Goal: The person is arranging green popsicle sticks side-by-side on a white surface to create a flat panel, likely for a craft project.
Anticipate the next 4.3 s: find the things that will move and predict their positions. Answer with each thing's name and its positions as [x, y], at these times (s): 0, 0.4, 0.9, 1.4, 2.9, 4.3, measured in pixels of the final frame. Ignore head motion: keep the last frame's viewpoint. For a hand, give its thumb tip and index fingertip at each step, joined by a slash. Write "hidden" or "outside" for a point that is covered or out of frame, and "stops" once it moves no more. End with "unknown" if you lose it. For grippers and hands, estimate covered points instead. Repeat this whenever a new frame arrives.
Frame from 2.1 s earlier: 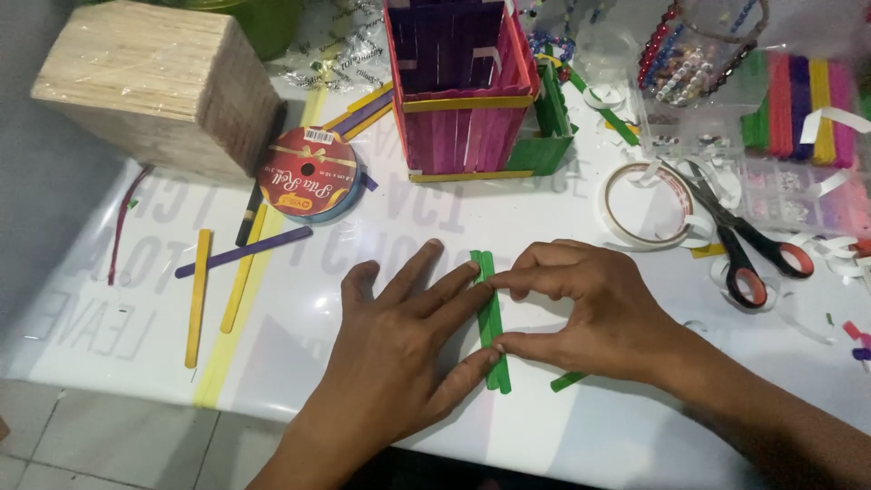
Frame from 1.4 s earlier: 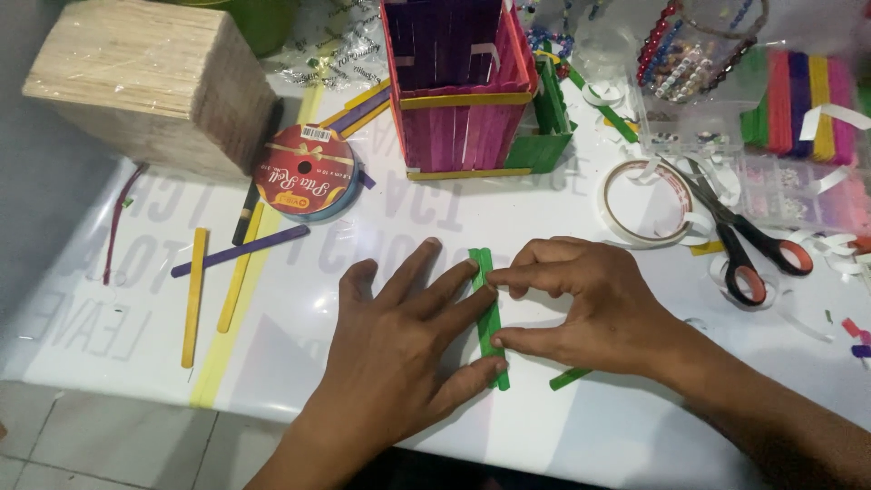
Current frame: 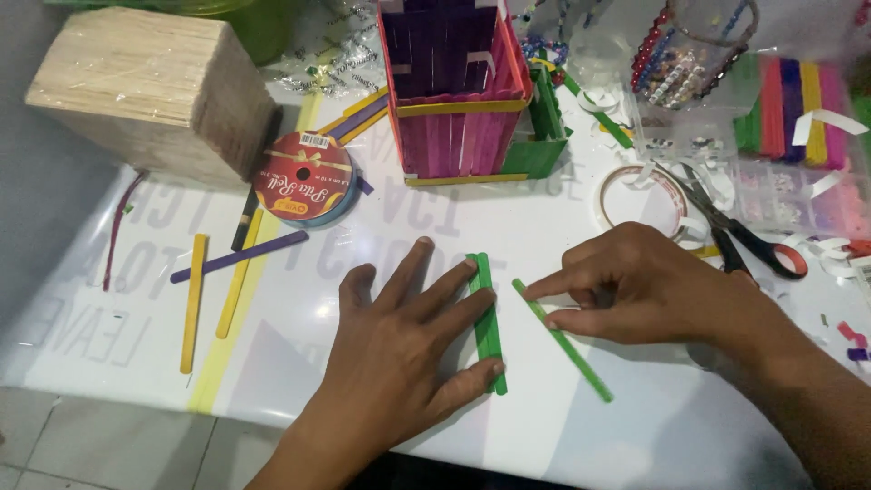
light green popsicle stick: [562, 340] [511, 336] [505, 331] [509, 330] [506, 328] [494, 325]
right hand: [554, 325]/[521, 297] [511, 316]/[498, 290] [510, 319]/[498, 286] [514, 313]/[497, 282] [501, 321]/[499, 286] [495, 316]/[494, 282]

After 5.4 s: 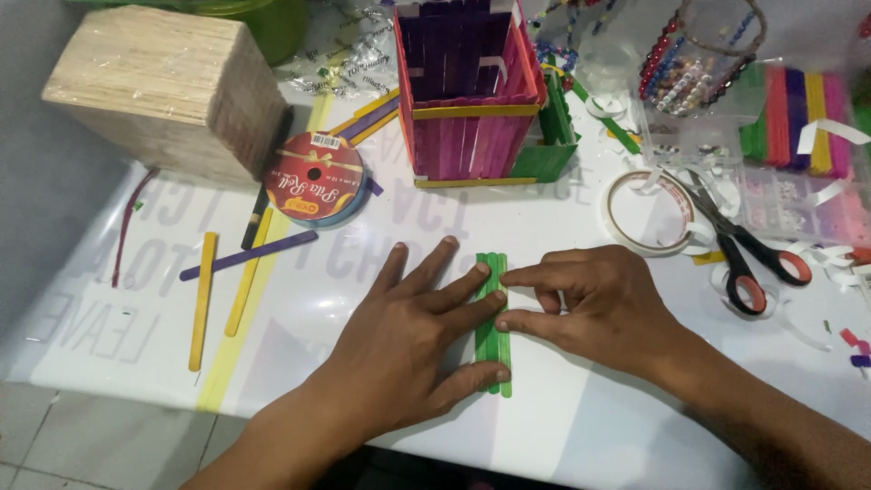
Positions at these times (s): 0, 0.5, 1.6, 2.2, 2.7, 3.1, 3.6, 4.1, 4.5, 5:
left hand: [506, 373]/[503, 294] [505, 373]/[506, 294] [509, 377]/[503, 303] [509, 374]/[505, 298] [509, 376]/[500, 307] [509, 377]/[501, 306] [508, 376]/[502, 302] [509, 377]/[501, 306] [508, 372]/[503, 304] [499, 354]/[502, 302]

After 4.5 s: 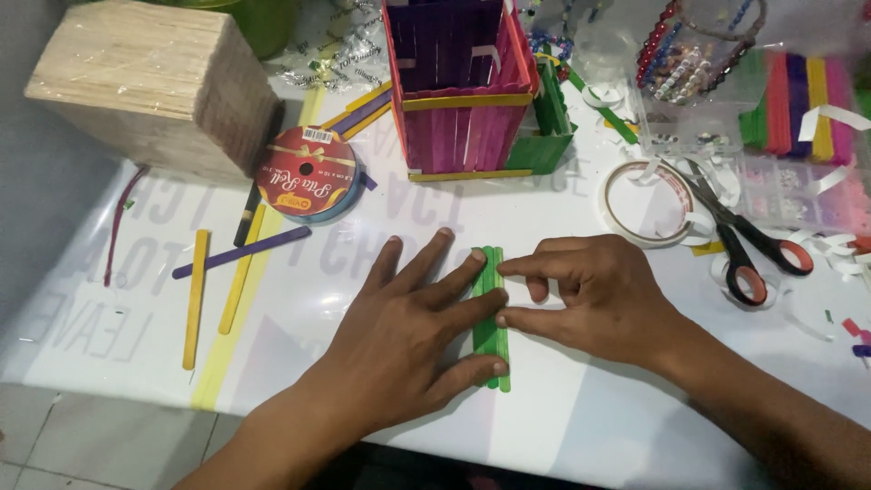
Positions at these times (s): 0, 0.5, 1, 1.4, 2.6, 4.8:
light green popsicle stick: [501, 321] [500, 321] [500, 321] [500, 379] [500, 321] [499, 321]
green popsicle stick: hidden hidden hidden hidden [475, 46] [562, 265]
pair of green popsicle sticks: [486, 318] [485, 318] [485, 319] [484, 345] [485, 319] [486, 318]
left hand: [503, 367]/[498, 298] [494, 349]/[497, 297] [509, 362]/[496, 298] stops
right hand: [503, 316]/[498, 277] [500, 319]/[498, 276] [504, 320]/[498, 279] [451, 303]/[426, 277] [623, 18]/[618, 14] [552, 84]/[524, 46]

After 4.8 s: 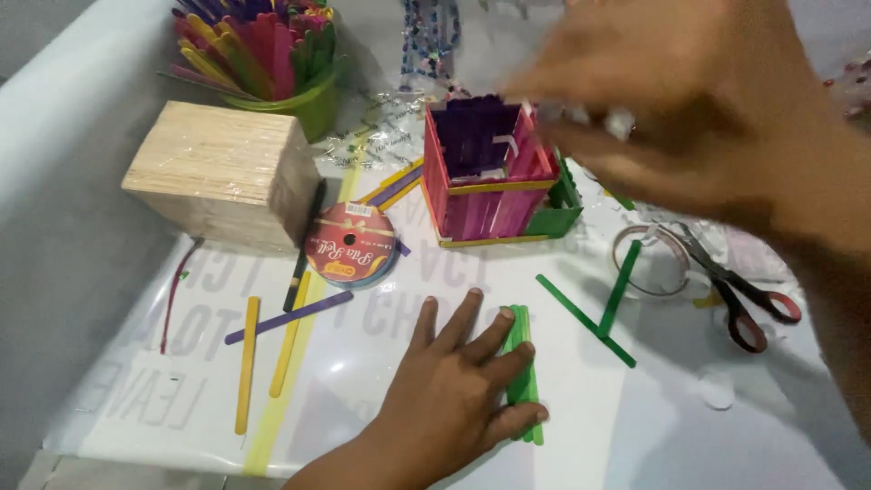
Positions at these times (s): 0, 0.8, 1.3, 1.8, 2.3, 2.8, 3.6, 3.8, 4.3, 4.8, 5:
green popsicle stick: [585, 321] [557, 375] [541, 379] stops
green popsicle stick: [619, 289] [619, 289] [619, 289] [619, 289] [619, 289] [619, 289] [573, 337] [570, 338] [561, 376] [550, 372] [550, 373]
white tape roll: [652, 261] [652, 261] [652, 261] [652, 261] [652, 261] [652, 261] [609, 286] [607, 274] [638, 255] stops
right hand: [575, 177]/[551, 149] [562, 377]/[548, 364] [544, 380]/[536, 354] [543, 375]/[537, 351] [540, 372]/[537, 348] [566, 343]/[559, 328] [590, 367]/[605, 363] [620, 328]/[629, 312] [562, 407]/[559, 365] [554, 405]/[549, 368] [552, 408]/[555, 371]

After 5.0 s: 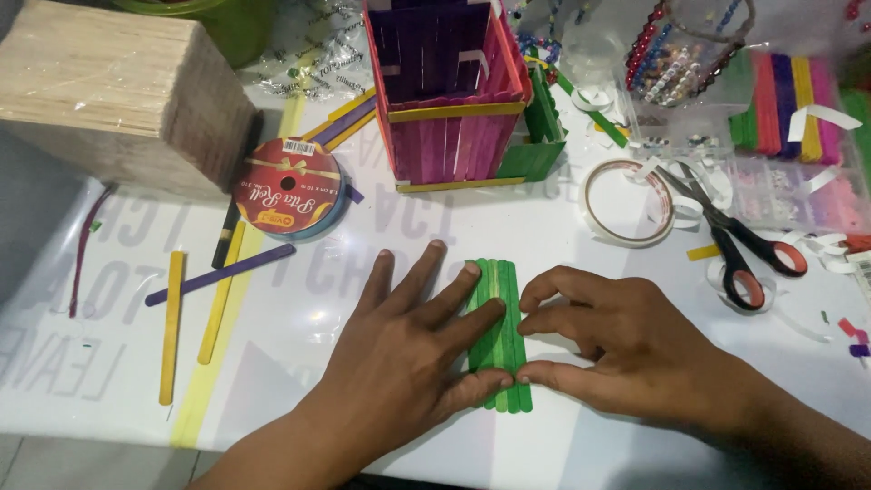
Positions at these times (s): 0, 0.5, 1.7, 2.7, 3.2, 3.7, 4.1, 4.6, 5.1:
left hand: [509, 379]/[496, 308] [509, 380]/[497, 306] [509, 379]/[499, 305] [510, 384]/[500, 307] [509, 382]/[506, 321] [512, 382]/[508, 324] [512, 382]/[512, 330] stops
right hand: [520, 374]/[524, 334] [528, 376]/[526, 328] [524, 369]/[515, 315] stops

